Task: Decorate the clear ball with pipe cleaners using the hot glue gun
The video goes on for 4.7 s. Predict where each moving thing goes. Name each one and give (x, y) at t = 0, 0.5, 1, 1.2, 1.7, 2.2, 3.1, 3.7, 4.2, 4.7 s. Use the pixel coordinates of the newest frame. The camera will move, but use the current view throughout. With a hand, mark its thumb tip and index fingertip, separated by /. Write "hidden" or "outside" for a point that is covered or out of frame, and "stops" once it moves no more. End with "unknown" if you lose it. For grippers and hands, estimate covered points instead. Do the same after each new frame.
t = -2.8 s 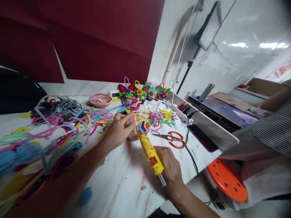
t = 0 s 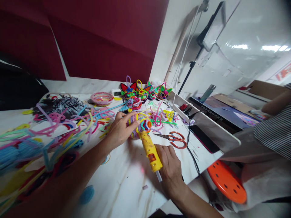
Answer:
yellow hot glue gun: (151, 153) (153, 154) (152, 153) (152, 152) (153, 154) (152, 167) (150, 169) stops
right hand: (156, 156)/(152, 147) (158, 158)/(154, 148) (158, 157)/(154, 148) (157, 156)/(153, 148) (158, 158)/(155, 149) (161, 169)/(153, 155) (150, 128)/(144, 126) (143, 125)/(140, 125) (144, 128)/(141, 128) (147, 130)/(142, 127)

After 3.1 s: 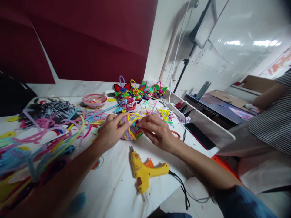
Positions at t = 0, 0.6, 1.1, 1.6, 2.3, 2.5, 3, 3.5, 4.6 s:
left hand: (129, 121)/(129, 114) (129, 121)/(129, 114) (129, 122)/(129, 114) (128, 121)/(128, 114) (128, 121)/(128, 114) (128, 121)/(128, 114) (128, 121)/(128, 114) (128, 121)/(129, 114) (127, 128)/(131, 118)
right hand: (142, 130)/(136, 128) (136, 127)/(133, 127) (137, 130)/(134, 130) (140, 131)/(134, 129) (142, 134)/(135, 130) (143, 130)/(134, 126) (145, 132)/(136, 129) (145, 130)/(137, 128) (156, 180)/(150, 162)

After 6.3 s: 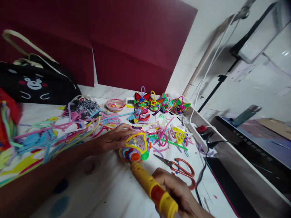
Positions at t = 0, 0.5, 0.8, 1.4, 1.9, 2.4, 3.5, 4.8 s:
yellow hot glue gun: (152, 188) (163, 171) (162, 162) (161, 139) (155, 138) (152, 139) (153, 139) (157, 140)
right hand: (162, 209)/(153, 199) (169, 198)/(157, 183) (167, 185)/(159, 176) (172, 149)/(167, 157) (166, 147)/(160, 158) (162, 146)/(159, 156) (164, 147)/(164, 158) (167, 149)/(167, 158)

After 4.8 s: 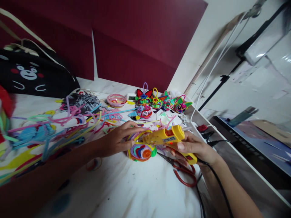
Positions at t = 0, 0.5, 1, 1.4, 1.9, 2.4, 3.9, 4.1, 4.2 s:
yellow hot glue gun: (164, 137) (188, 154) (144, 215) (141, 211) stops
right hand: (176, 147)/(174, 156) (206, 177)/(184, 168) outside/(147, 211) (157, 188)/(151, 175) (143, 142)/(140, 141) (150, 153)/(147, 127) (160, 155)/(157, 131) stops

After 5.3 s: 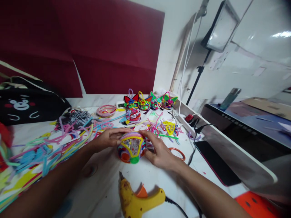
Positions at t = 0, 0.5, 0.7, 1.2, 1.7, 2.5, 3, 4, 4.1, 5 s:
left hand: (123, 142)/(131, 132) (122, 143)/(131, 133) (122, 143)/(131, 132) (122, 143)/(130, 132) (123, 143)/(130, 133) (123, 140)/(126, 132) (121, 141)/(125, 142) (118, 154)/(125, 144) (119, 155)/(125, 143) (128, 156)/(127, 145)
right hand: (146, 152)/(139, 132) (145, 153)/(139, 133) (145, 154)/(139, 133) (144, 154)/(139, 132) (134, 156)/(129, 144) (132, 157)/(125, 146) (132, 157)/(125, 146) (132, 157)/(125, 144) (132, 158)/(126, 144) (131, 158)/(128, 141)

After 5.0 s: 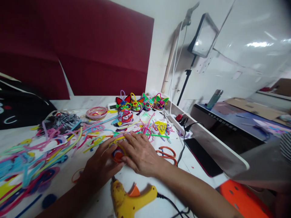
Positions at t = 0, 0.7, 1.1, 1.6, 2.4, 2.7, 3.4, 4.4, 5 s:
yellow hot glue gun: (128, 203) (128, 203) (126, 204) (124, 207) (145, 148) (142, 145) (140, 145) (161, 161) (140, 202)
left hand: (120, 158)/(118, 146) (121, 156)/(118, 147) (122, 158)/(119, 147) (121, 158)/(119, 148) (121, 164)/(119, 150) (122, 164)/(119, 151) (122, 164)/(118, 150) (120, 158)/(118, 143) (119, 158)/(117, 144)
right hand: (123, 159)/(120, 143) (122, 158)/(121, 140) (145, 216)/(136, 195) (132, 207)/(126, 191) (151, 163)/(148, 160) (146, 163)/(146, 159) (144, 164)/(146, 159) (167, 180)/(160, 174) (159, 212)/(141, 202)

